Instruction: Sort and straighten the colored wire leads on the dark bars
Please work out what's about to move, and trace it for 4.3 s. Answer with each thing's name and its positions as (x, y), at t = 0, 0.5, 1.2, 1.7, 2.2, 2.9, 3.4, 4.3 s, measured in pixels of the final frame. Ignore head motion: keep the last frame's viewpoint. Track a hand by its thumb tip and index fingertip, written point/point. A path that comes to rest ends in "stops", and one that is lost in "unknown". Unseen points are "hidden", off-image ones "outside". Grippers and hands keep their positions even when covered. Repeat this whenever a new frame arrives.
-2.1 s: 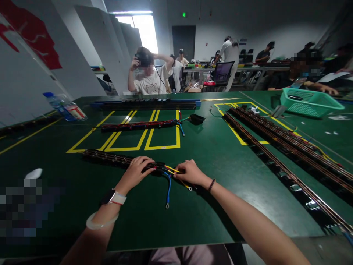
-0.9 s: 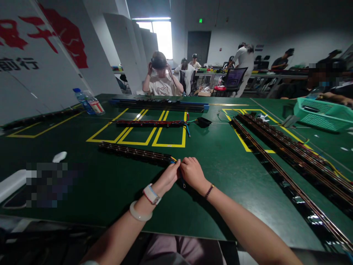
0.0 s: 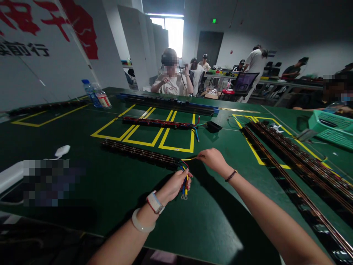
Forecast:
left hand: (189, 170)/(191, 176) (189, 169)/(193, 174) (188, 168)/(192, 173) (191, 173)/(193, 171) (189, 172)/(191, 173) (187, 173)/(183, 178) (177, 160)/(176, 163) (188, 172)/(188, 179)
right hand: (198, 158)/(199, 158) (196, 162)/(196, 159) (196, 167)/(191, 164) (164, 154)/(162, 154) (198, 161)/(196, 157) (202, 165)/(197, 163) (202, 165)/(199, 162) (196, 174)/(197, 174)

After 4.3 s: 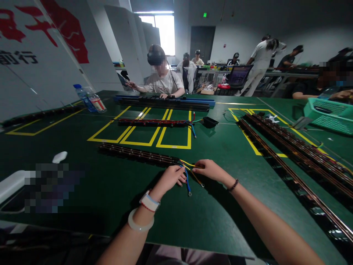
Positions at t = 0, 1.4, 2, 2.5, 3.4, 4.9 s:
left hand: (186, 168)/(186, 174) (187, 165)/(190, 170) (187, 166)/(192, 167) (187, 167)/(190, 167) (189, 168)/(192, 171) (184, 163)/(186, 159)
right hand: (193, 169)/(195, 169) (199, 156)/(199, 158) (197, 169)/(192, 164) (193, 162)/(191, 158) (187, 157)/(185, 152) (198, 162)/(194, 160)

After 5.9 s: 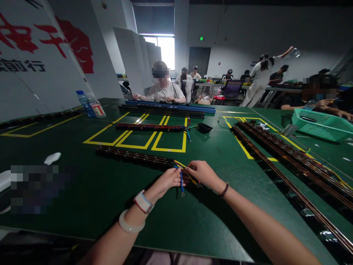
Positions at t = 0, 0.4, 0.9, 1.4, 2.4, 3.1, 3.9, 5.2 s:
left hand: (184, 169)/(186, 172) (188, 165)/(188, 171) (189, 164)/(193, 167) (188, 167)/(191, 173) (185, 169)/(192, 172) (189, 173)/(192, 173) (184, 175)/(178, 184) (185, 167)/(184, 176)
right hand: (187, 168)/(188, 171) (187, 178)/(186, 176) (196, 167)/(194, 166) (196, 161)/(198, 161) (186, 155)/(185, 153) (178, 157)/(177, 152) (195, 167)/(194, 164) (198, 167)/(198, 170)

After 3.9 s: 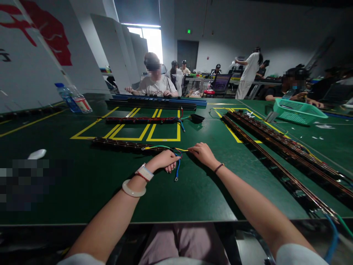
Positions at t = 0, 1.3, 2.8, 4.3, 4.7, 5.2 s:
short dark bar with colored wire leads: (134, 146) (136, 149) (129, 149) (123, 149) stops
left hand: (181, 159)/(176, 167) (181, 151)/(180, 160) (183, 151)/(185, 155) (181, 153)/(186, 158) (182, 153)/(188, 157) (184, 156)/(188, 159)
right hand: (190, 151)/(189, 150) (193, 151)/(193, 154) (184, 156)/(186, 152) (188, 152)/(183, 147) (190, 159)/(184, 157) (156, 143)/(157, 143)

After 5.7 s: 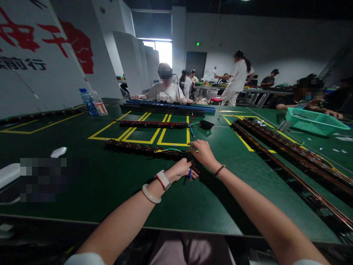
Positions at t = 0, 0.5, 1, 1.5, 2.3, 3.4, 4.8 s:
short dark bar with colored wire leads: (146, 150) (148, 150) (148, 150) (147, 149) (151, 127) stops
long dark bar with copper rails and wire leads: (284, 149) (284, 149) (284, 149) (284, 149) (284, 149) (312, 166) (327, 144)
left hand: (194, 162)/(197, 167) (189, 164)/(186, 169) (198, 163)/(192, 169) (203, 174)/(198, 178) (200, 170)/(195, 174) stops
right hand: (190, 149)/(187, 146) (197, 156)/(192, 153) (196, 153)/(193, 149) (177, 159)/(179, 150) (175, 130)/(177, 124) (315, 177)/(328, 176) (322, 147)/(338, 145)

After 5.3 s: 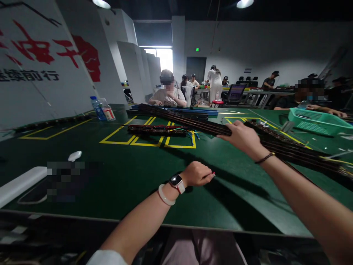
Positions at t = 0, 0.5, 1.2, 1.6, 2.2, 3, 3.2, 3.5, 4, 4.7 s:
long dark bar with copper rails and wire leads: (222, 131) (151, 147) (143, 151) (149, 150) (140, 153) (137, 152) (139, 154) (139, 152) (140, 153) (135, 154)
left hand: (214, 176)/(206, 177) (216, 202)/(210, 189) (202, 156)/(202, 155) (192, 152)/(189, 152) (173, 155)/(169, 152) (205, 166)/(210, 173) (202, 169)/(206, 171) (202, 166)/(207, 170) (202, 167)/(207, 169) (201, 166)/(206, 174)
right hand: (216, 137)/(225, 128) (151, 152)/(161, 148) (216, 148)/(216, 143) (218, 158)/(220, 161) (199, 168)/(200, 168) (202, 168)/(203, 170) (201, 170)/(201, 171) (203, 170)/(201, 171) (201, 174)/(201, 174) (206, 162)/(202, 162)

